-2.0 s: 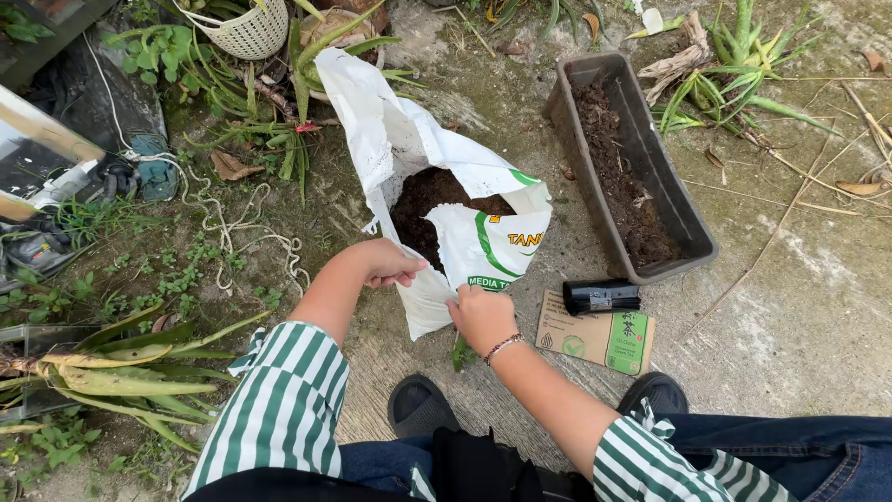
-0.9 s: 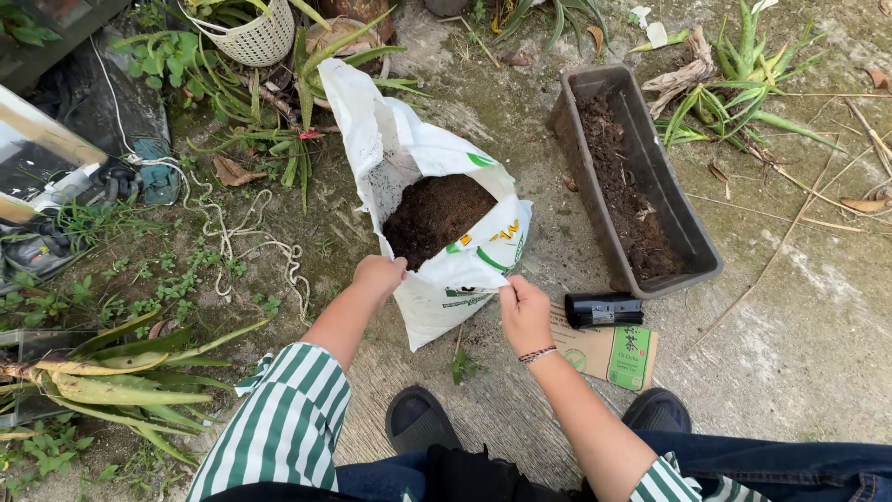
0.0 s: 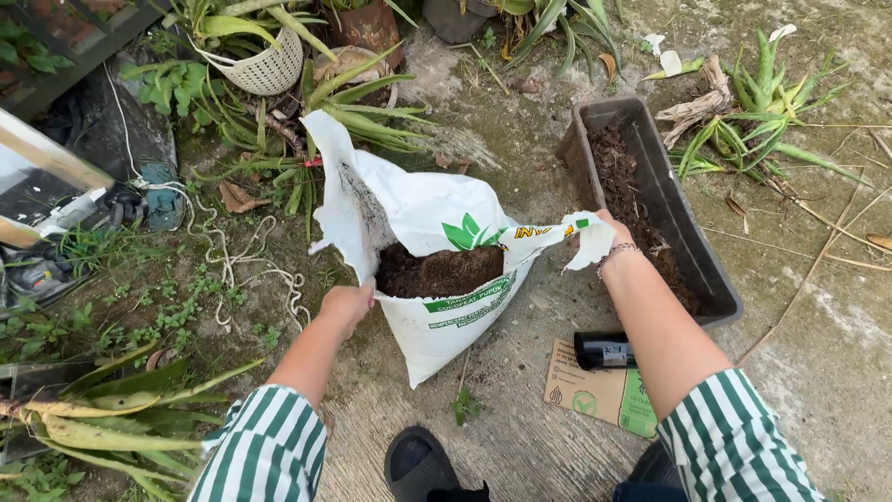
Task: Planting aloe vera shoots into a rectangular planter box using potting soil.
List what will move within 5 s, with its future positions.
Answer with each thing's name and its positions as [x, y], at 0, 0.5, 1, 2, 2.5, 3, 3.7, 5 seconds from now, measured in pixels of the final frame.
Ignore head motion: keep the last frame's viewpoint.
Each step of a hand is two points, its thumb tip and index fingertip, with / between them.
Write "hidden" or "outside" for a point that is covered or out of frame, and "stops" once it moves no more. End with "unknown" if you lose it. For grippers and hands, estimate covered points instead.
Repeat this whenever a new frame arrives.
white potting soil bag: [435, 261] [427, 257] [425, 255] [443, 257] [444, 259] [454, 249] [495, 272] [488, 251]
gray rectangular planter box: [651, 212] [651, 212] [651, 212] [651, 212] [651, 212] [651, 212] [651, 212] [636, 225]
left hand: [373, 285]/[369, 308] [345, 276]/[345, 294] [361, 273]/[364, 291] [396, 295]/[394, 314] [402, 298]/[392, 314] [453, 309]/[452, 321] [506, 243]/[472, 218] [467, 252]/[430, 185]
right hand: [593, 210]/[579, 220] [618, 155]/[604, 163] [612, 153]/[599, 153] [530, 292]/[522, 307] [523, 281]/[512, 288] [511, 193]/[513, 203] [491, 160]/[496, 167] [716, 313]/[729, 344]

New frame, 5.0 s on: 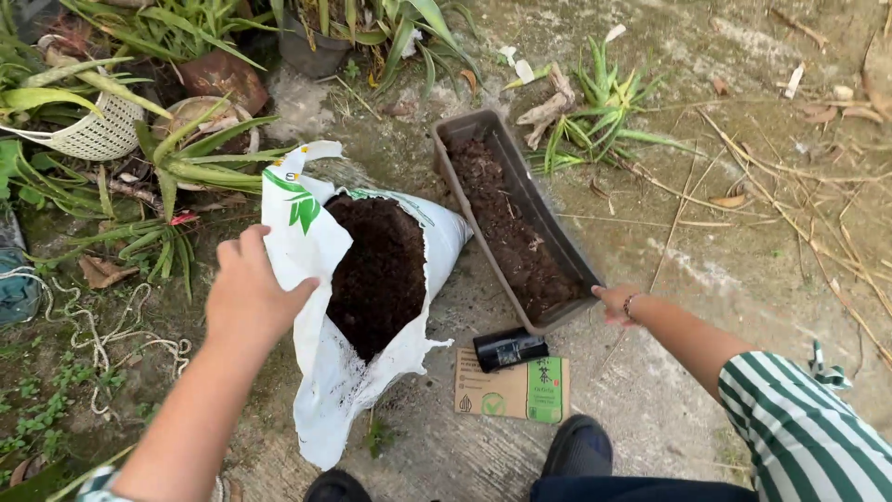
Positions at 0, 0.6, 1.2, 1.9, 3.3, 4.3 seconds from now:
white potting soil bag: [365, 279] [357, 260] stops
gray rectangular planter box: [516, 220] [581, 254] [601, 261] [598, 241] [598, 250] [591, 255]
small aloe shoot with fanned leaves: [560, 137] [560, 137] [560, 137] [560, 137] [560, 137] [566, 154]
left hand: [315, 296]/[261, 236] [486, 308]/[476, 284] [493, 195]/[491, 188] [478, 213]/[475, 209] [488, 254]/[469, 234] [517, 232]/[516, 208]
right hand: [590, 288]/[606, 313] [690, 301]/[696, 304] [696, 334]/[703, 332] [710, 262]/[715, 260] [703, 232]/[731, 219] [605, 142]/[616, 156]

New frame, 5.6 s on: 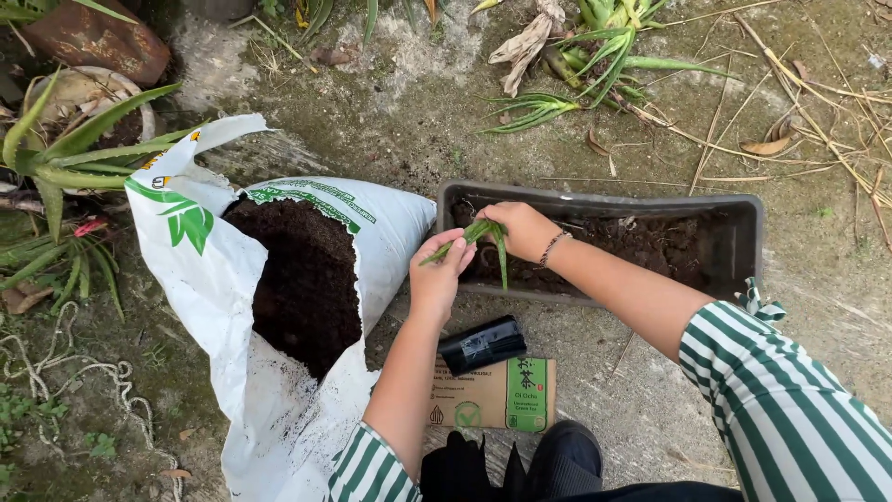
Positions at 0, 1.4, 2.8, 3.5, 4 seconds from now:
small aloe shoot with fanned leaves: [478, 237] [487, 249] [495, 247] [510, 253] [510, 253]
slender aloe shoot: [537, 110] [537, 110] [537, 110] [525, 114] [603, 115]
left hand: [460, 241]/[462, 233] [463, 266]/[455, 248] [471, 261]/[467, 240] [481, 234]/[478, 216] [578, 205]/[539, 146]
right hand: [485, 239]/[478, 222] [502, 253]/[501, 244] [554, 137]/[552, 127] [547, 117]/[540, 112] [625, 144]/[620, 147]

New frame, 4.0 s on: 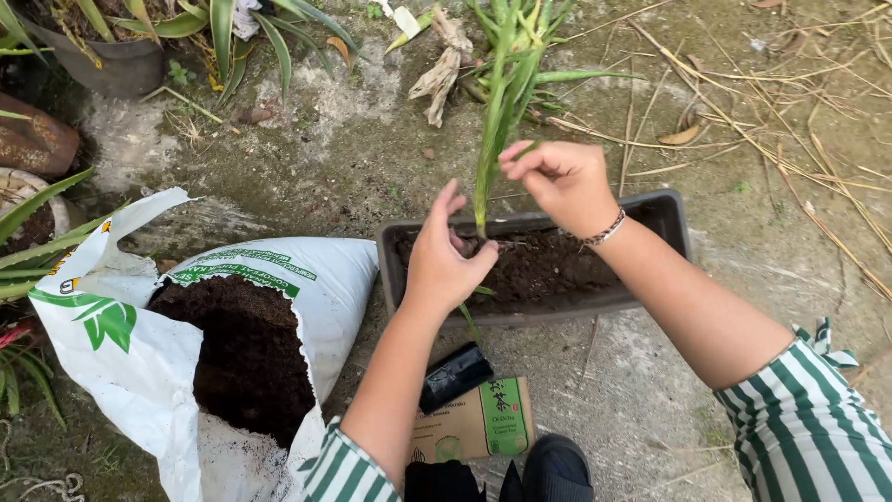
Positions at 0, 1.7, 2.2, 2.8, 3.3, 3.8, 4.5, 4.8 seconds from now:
small aloe shoot with fanned leaves: [471, 304] [471, 304] [471, 304] [471, 304] [471, 304] [423, 295] stops
slender aloe shoot: [491, 146] [506, 269] [506, 271] [512, 271] [511, 269] [531, 268] [494, 295] [496, 299]
right hand: [518, 169]/[514, 173] [521, 283]/[518, 259] [526, 281]/[524, 261] [524, 276]/[525, 262] [529, 280]/[526, 262] [532, 273]/[520, 260] [497, 281]/[486, 274] [499, 291]/[492, 284]

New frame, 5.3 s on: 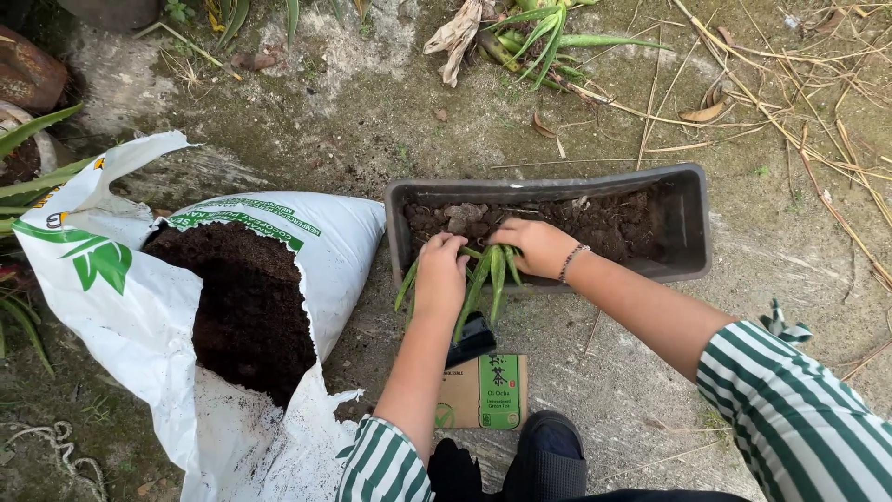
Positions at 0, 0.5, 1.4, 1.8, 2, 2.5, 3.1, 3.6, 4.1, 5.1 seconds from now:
slender aloe shoot: [493, 268] [504, 251] [495, 273] stops
larger long-leaved aloe shoot: [545, 28] [545, 28] [545, 28] [545, 28] outside outside [706, 307] [631, 237] [768, 241] [592, 259]
broken aloe leaf: hidden hidden hidden hidden hidden [765, 40] [637, 270] [617, 180] [694, 230] [813, 309]
left hand: [464, 261]/[463, 243] [467, 253]/[464, 242] [449, 242]/[481, 243] [461, 231]/[482, 237] [459, 231]/[479, 236] [447, 220]/[474, 223] [620, 246]/[584, 210] [612, 235]/[592, 222] [646, 235]/[611, 213] [533, 256]/[540, 230]
right hand: [509, 258]/[493, 243] [514, 245]/[497, 233] [542, 109]/[540, 92] [526, 68]/[524, 62] [550, 32]/[549, 33] outside [707, 296]/[661, 279] [702, 242]/[664, 183] [659, 318]/[665, 305] [556, 262]/[563, 243]

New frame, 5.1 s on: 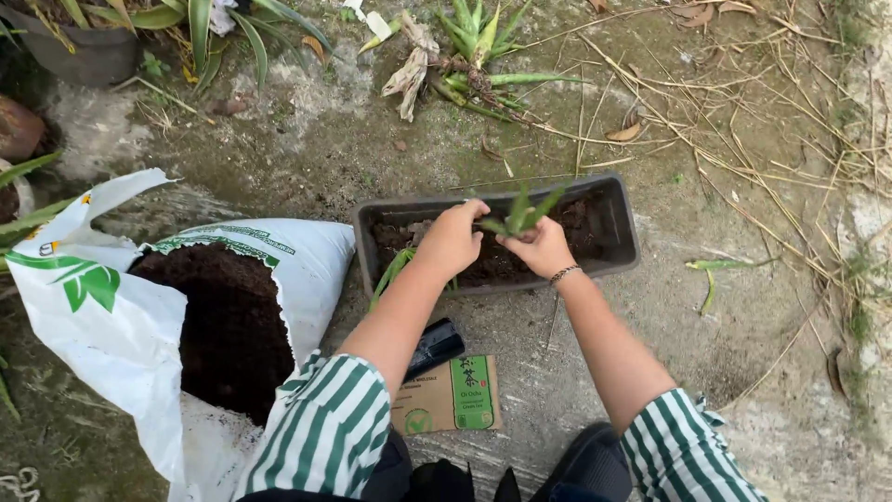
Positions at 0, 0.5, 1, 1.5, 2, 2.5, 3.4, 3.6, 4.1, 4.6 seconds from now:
larger long-leaved aloe shoot: [520, 216] [511, 231] [513, 235] [499, 244] [498, 253] [505, 262] [500, 266] [503, 266] [522, 273] [519, 272]
left hand: [479, 233]/[483, 211] [462, 222]/[457, 227] [455, 227]/[459, 227] [465, 224]/[465, 226] [470, 230]/[460, 200] [474, 235]/[481, 232] [472, 240]/[477, 237] [471, 249]/[475, 244] [430, 219]/[432, 216] [383, 216]/[383, 207]
right hand: [501, 241]/[505, 225] [490, 241]/[495, 223] [494, 250]/[505, 243] [491, 251]/[497, 246] [493, 258]/[497, 251] [518, 247]/[499, 230] [495, 258]/[489, 254] [500, 259]/[494, 253] [512, 256]/[501, 251] [516, 250]/[515, 249]

